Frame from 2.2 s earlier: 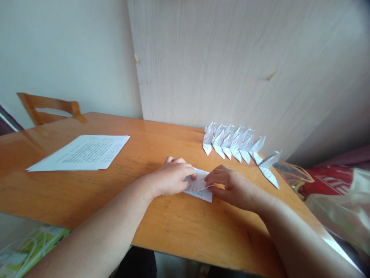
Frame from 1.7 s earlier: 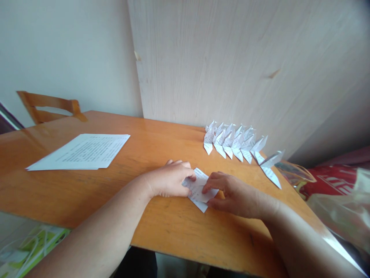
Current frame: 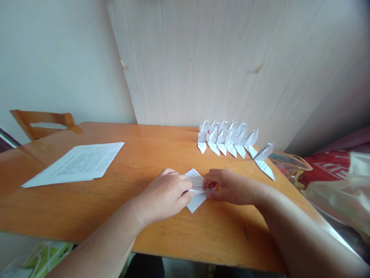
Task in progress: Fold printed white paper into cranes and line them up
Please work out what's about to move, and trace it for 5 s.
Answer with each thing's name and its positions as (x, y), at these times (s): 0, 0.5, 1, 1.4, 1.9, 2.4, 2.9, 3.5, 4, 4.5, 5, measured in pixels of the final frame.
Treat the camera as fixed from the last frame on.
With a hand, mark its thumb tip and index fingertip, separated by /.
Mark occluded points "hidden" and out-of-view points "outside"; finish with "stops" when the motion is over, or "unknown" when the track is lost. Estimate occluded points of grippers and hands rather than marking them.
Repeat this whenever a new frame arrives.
left hand: (195, 195)/(184, 202) (188, 191)/(180, 199) (189, 188)/(181, 198) (189, 186)/(181, 197) (189, 187)/(182, 196) (188, 187)/(181, 194) (188, 187)/(181, 193) (187, 187)/(182, 193) (184, 189)/(182, 192) (188, 189)/(186, 189) (178, 184)/(185, 186)
right hand: (214, 195)/(207, 192) (221, 192)/(212, 191) (220, 189)/(214, 191) (222, 189)/(214, 191) (218, 191)/(215, 191) (217, 188)/(215, 192) (217, 188)/(215, 189) (215, 180)/(210, 180) (206, 189)/(202, 190) (202, 193)/(199, 195) (200, 194)/(198, 197)

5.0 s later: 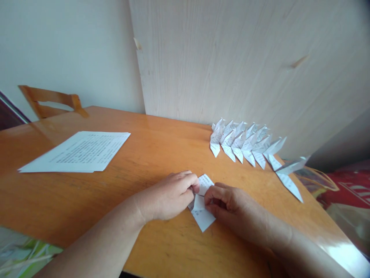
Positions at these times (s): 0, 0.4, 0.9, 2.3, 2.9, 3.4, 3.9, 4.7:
left hand: (189, 192)/(197, 196) (191, 202)/(197, 195) (197, 203)/(199, 200) (191, 205)/(197, 196) (199, 204)/(197, 196) (193, 199)/(199, 198) (200, 203)/(198, 199) (196, 203)/(199, 198)
right hand: (213, 206)/(211, 211) (214, 206)/(210, 211) (213, 205)/(212, 212) (206, 208)/(198, 218) (207, 208)/(198, 216) unknown

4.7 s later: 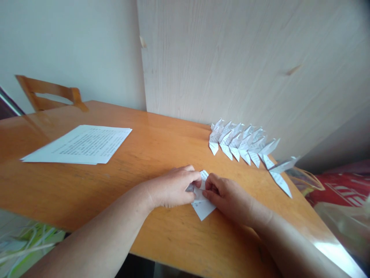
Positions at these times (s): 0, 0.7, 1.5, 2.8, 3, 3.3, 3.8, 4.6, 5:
left hand: (195, 195)/(198, 191) (194, 196)/(198, 195) (188, 192)/(197, 196) (198, 196)/(196, 194) (202, 196)/(196, 195) (196, 195)/(197, 195) (195, 194)/(202, 192) (195, 192)/(205, 197) (195, 193)/(204, 199)
right hand: (208, 193)/(209, 193) (206, 196)/(208, 195) (202, 198)/(207, 195) (213, 192)/(213, 192) (206, 195)/(210, 193) (214, 194)/(212, 193) (215, 191)/(210, 190) (212, 196)/(210, 190) (222, 188)/(220, 185)

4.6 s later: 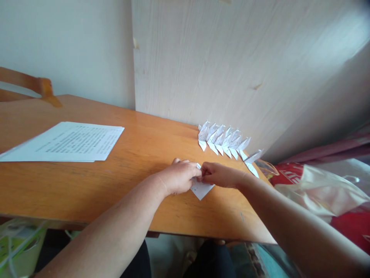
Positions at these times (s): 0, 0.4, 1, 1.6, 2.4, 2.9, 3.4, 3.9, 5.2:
left hand: (192, 180)/(200, 184) (192, 181)/(200, 185) (191, 180)/(199, 185) (192, 180)/(200, 185) (192, 181)/(198, 184) (190, 180)/(198, 184) (197, 190)/(198, 184) (186, 171)/(192, 174) (195, 183)/(197, 178)
right hand: (205, 183)/(203, 179) (213, 175)/(211, 173) (212, 183)/(209, 179) (204, 185)/(207, 181) (201, 188)/(209, 179) (211, 185)/(216, 178) (214, 168)/(214, 166) (212, 186)/(208, 181) (206, 180)/(202, 180)

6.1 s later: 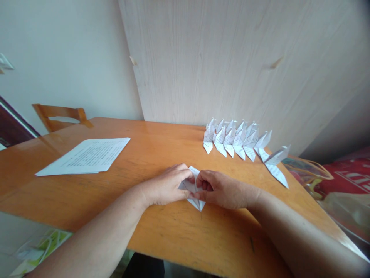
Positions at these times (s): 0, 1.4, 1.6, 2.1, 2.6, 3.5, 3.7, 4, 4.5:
left hand: (197, 195)/(197, 186) (191, 191)/(196, 187) (191, 191)/(196, 187) (194, 188)/(196, 186) (193, 196)/(196, 186) (195, 197)/(195, 185) stops
right hand: (194, 197)/(201, 191) (200, 200)/(200, 191) (201, 200)/(200, 191) (201, 200)/(201, 191) (199, 200)/(200, 190) (200, 199)/(202, 192) (199, 201)/(202, 192) (198, 203)/(201, 192) (199, 207)/(200, 193)

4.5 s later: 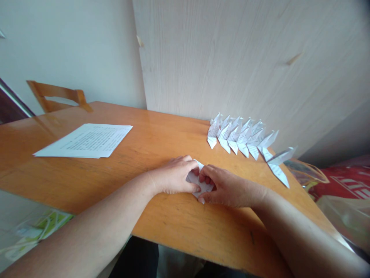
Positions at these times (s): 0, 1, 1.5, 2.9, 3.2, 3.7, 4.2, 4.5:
partly folded printed white paper: (199, 181) (198, 181) (198, 180) (197, 179) (197, 179) (198, 181) (198, 184) (210, 171)
left hand: (200, 191)/(199, 179) (199, 198)/(199, 178) (193, 186)/(198, 176) (188, 171)/(186, 169) (192, 174)/(188, 166) (196, 179)/(190, 167) (199, 177)/(193, 167) (215, 162)/(204, 151)
right hand: (202, 199)/(203, 185) (204, 200)/(206, 187) (205, 200)/(206, 188) (207, 174)/(207, 176) (210, 170)/(209, 167) (208, 175)/(205, 163) (204, 174)/(205, 155) (219, 165)/(209, 162)

